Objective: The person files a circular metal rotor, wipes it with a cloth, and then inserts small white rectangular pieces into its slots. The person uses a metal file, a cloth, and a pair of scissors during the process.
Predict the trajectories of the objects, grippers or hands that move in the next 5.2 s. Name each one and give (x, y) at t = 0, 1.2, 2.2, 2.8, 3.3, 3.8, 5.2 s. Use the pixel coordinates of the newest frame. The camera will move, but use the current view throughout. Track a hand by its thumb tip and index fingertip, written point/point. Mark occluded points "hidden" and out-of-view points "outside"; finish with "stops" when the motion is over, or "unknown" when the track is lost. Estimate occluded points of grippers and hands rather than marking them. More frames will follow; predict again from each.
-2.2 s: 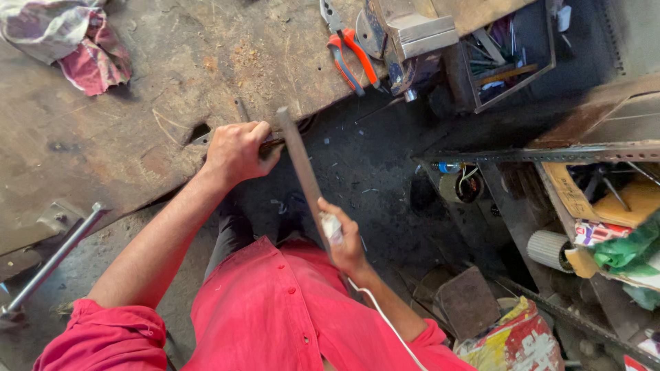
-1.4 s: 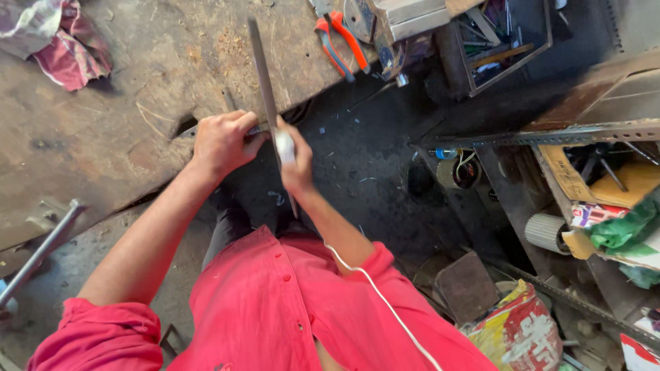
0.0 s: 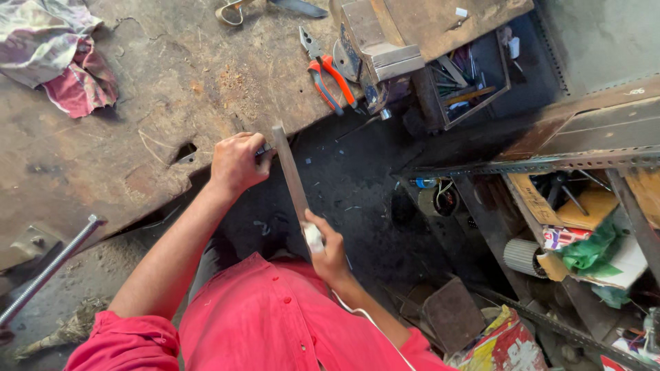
long flat metal file: (298, 198) (277, 117) (290, 150) (289, 153) (269, 119) (279, 128) (271, 125)
round slotted metal rotor with shaft: (260, 151) (259, 149) (256, 157) (255, 154) (258, 159) (253, 155) (274, 201)
left hand: (270, 147)/(257, 143) (279, 148)/(259, 147) (273, 157)/(253, 155) (265, 156)/(260, 143) (271, 157)/(256, 153) (272, 156)/(251, 158) (246, 183)/(271, 184)
right hand: (305, 220)/(302, 200) (284, 128)/(281, 110) (301, 163)/(294, 145) (304, 174)/(296, 151) (281, 137)/(277, 122) (287, 155)/(283, 138) (301, 200)/(285, 195)

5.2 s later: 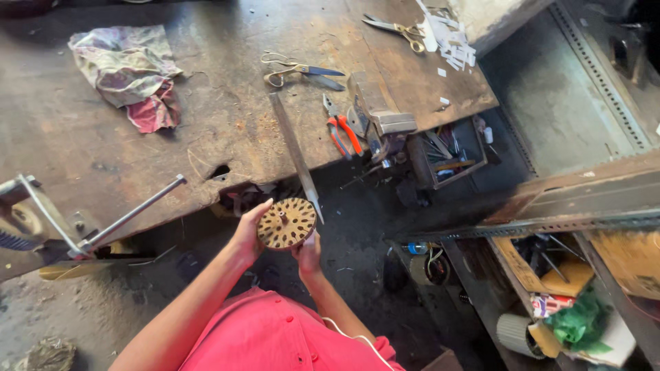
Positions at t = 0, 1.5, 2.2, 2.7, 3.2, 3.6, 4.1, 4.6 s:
long flat metal file: (296, 156) (301, 154) (304, 194) (311, 212) (319, 183) (301, 146) (300, 140) (307, 180)
round slotted metal rotor with shaft: (286, 224) (287, 178) (282, 177) (285, 180) (284, 181) (282, 175) (279, 173) (280, 180)
left hand: (268, 200)/(287, 206) (294, 179)/(288, 173) (291, 181)/(284, 174) (292, 178)/(284, 174) (291, 183)/(286, 175) (293, 173)/(281, 172) (290, 176)/(281, 171) (290, 178)/(283, 174)
right hand: (307, 228)/(294, 223) (313, 178)/(313, 157) (314, 224)/(312, 209) (321, 240)/(316, 226) (330, 226)/(324, 210) (306, 172)/(305, 160) (305, 173)/(304, 161) (310, 207)/(311, 193)

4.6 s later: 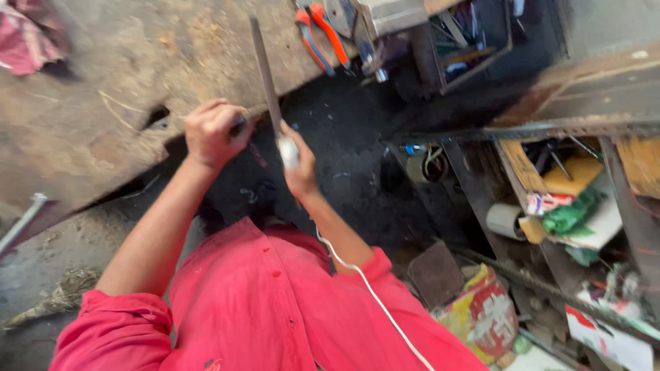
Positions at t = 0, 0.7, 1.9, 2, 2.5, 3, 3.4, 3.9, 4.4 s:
long flat metal file: (276, 115) (274, 99) (264, 81) (285, 131) (277, 104) (264, 75) (274, 107) (288, 175) (292, 152)
left hand: (252, 117)/(242, 114) (260, 119)/(243, 117) (259, 114)/(239, 116) (259, 117)/(239, 118) (250, 120)/(249, 102) (260, 117)/(242, 114) (259, 124)/(236, 126) (256, 125)/(244, 118) (259, 126)/(243, 120)
right hand: (287, 146)/(285, 127) (293, 128)/(285, 106) (288, 125)/(279, 106) (315, 176)/(300, 157) (302, 137)/(291, 117) (282, 101)/(275, 80) (287, 143)/(284, 120) (305, 206)/(298, 180) (315, 197)/(306, 174)

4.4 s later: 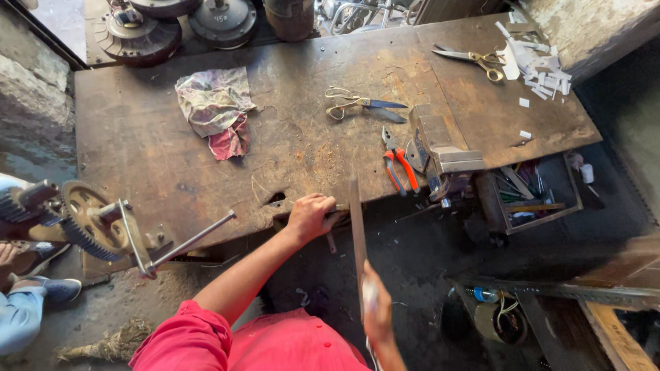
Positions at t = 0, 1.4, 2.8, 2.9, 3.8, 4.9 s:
long flat metal file: (360, 245) (353, 231) (356, 189) (354, 193) (355, 261) (355, 209)
right hand: (371, 290)/(367, 268) (355, 255)/(356, 239) (356, 218)/(357, 205) (359, 208)/(358, 195) (357, 292)/(358, 271) (364, 225)/(361, 211)

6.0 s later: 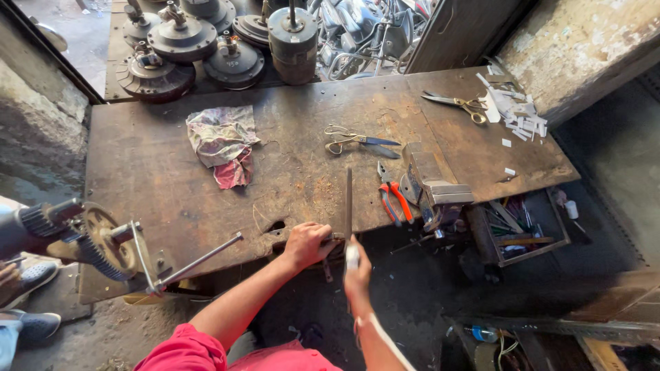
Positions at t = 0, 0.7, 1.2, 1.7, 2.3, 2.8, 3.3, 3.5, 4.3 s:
long flat metal file: (349, 229) (354, 226) (349, 287) (353, 272) (356, 244) (351, 220) (353, 221) (351, 226) (351, 244)
right hand: (352, 258)/(353, 244) (353, 254)/(355, 240) (352, 315)/(354, 295) (358, 304)/(357, 286) (368, 270)/(361, 257) (357, 243)/(356, 231) (353, 258)/(354, 242) (359, 253)/(356, 238) (361, 276)/(357, 258)

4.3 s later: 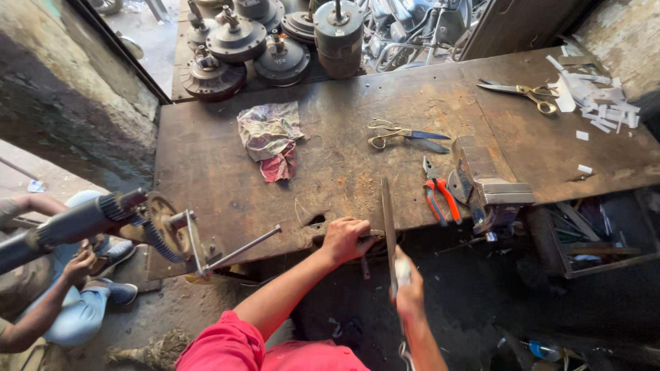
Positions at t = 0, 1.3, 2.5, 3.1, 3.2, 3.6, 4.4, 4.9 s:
long flat metal file: (391, 243) (398, 261) (392, 224) (396, 223) (390, 225) (391, 290) (394, 219) (384, 284)
right hand: (401, 277)/(397, 258) (407, 284)/(399, 273) (394, 244)/(395, 230) (395, 241)/(397, 228) (398, 246)/(395, 233) (400, 314)/(399, 294) (395, 245)/(394, 233) (394, 293)/(393, 275)

